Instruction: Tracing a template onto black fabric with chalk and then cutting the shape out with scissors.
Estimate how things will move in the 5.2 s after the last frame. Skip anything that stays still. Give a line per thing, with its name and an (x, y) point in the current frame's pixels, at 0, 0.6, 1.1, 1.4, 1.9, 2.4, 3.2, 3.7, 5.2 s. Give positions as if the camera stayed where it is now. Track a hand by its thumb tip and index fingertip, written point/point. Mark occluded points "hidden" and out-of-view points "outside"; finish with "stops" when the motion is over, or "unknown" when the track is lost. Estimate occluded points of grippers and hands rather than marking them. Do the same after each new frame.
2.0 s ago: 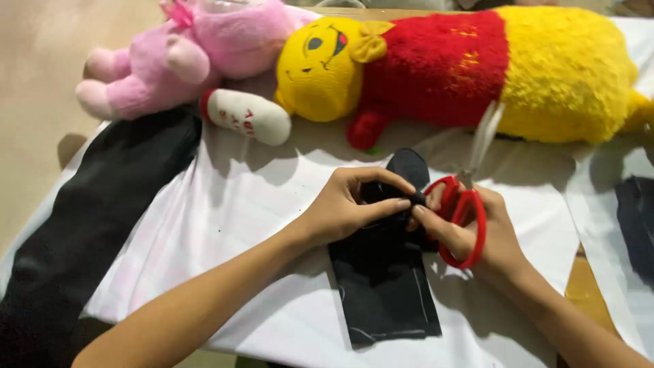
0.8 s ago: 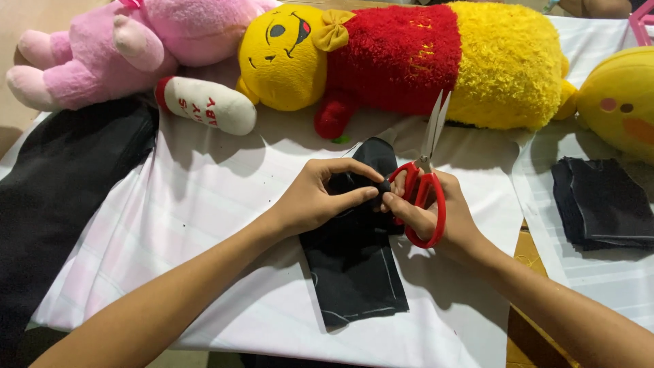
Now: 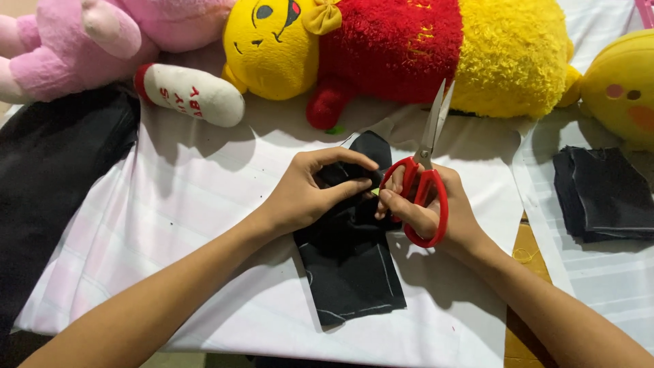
red-handled scissors: (423, 165) (422, 164) (433, 161) (423, 168) (434, 210) (430, 215) stops
small black fabric piece: (360, 162) (359, 159) (357, 167) (346, 159) (342, 158) (351, 169) (350, 172) stops
left hand: (368, 186)/(377, 168) (359, 174)/(373, 159) (370, 189)/(374, 164) (362, 176)/(360, 147) (359, 179)/(360, 150) (366, 194)/(373, 164) (364, 196)/(373, 164) stops
right hand: (376, 199)/(386, 198) (378, 200)/(389, 200) (377, 188)/(391, 187) (391, 197)/(406, 207) (416, 232)/(460, 239) (412, 240)/(463, 241) (414, 239)/(463, 247) stops

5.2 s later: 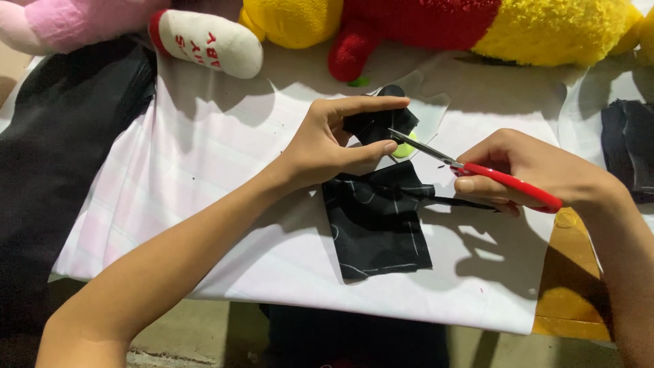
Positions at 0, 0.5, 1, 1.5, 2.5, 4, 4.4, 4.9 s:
red-handled scissors: (466, 167) (464, 165) (468, 164) (469, 161) (485, 135) (486, 143) (476, 157) (471, 163)
small black fabric piece: (381, 121) (379, 113) (378, 110) (376, 110) (378, 102) (371, 93) (383, 103) (389, 110)
left hand: (395, 146)/(405, 104) (388, 124)/(402, 99) (393, 132)/(394, 84) (392, 127)/(390, 88) (379, 102)/(387, 85) (388, 108)/(377, 70) (400, 127)/(392, 80) (402, 134)/(399, 89)
right hand: (447, 188)/(500, 201) (446, 185)/(501, 194) (450, 182)/(497, 199) (454, 177)/(498, 194) (468, 141)/(495, 177) (468, 162)/(505, 179) (455, 179)/(506, 192) (454, 184)/(494, 197)

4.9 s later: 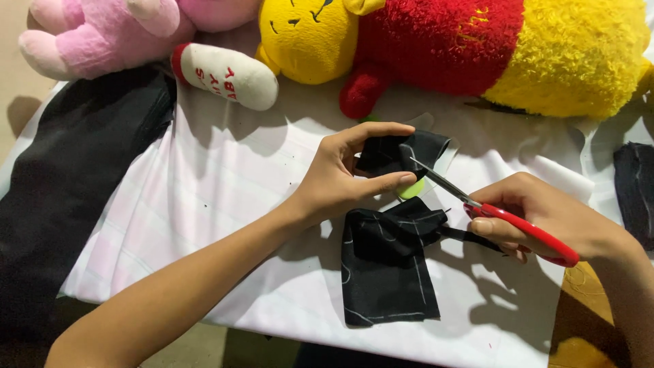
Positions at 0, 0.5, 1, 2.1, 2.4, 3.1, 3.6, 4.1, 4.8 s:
red-handled scissors: (481, 208) (477, 202) (470, 204) (467, 199) (466, 200) (455, 202) stops
small black fabric piece: (401, 152) (400, 148) (397, 140) (387, 130) (393, 135) (394, 136) (395, 136) (395, 137) (400, 144)
left hand: (412, 178)/(412, 133) (411, 168)/(407, 128) (411, 163)/(403, 120) (401, 149)/(391, 109) (407, 156)/(397, 115) (410, 159)/(400, 117) (411, 161)/(401, 117) (413, 160)/(401, 116) (415, 168)/(409, 123)
right hand: (463, 228)/(503, 244) (463, 219)/(499, 240) (455, 217)/(474, 246) (453, 208)/(479, 243) (452, 209)/(478, 243) (438, 210)/(468, 242) stops

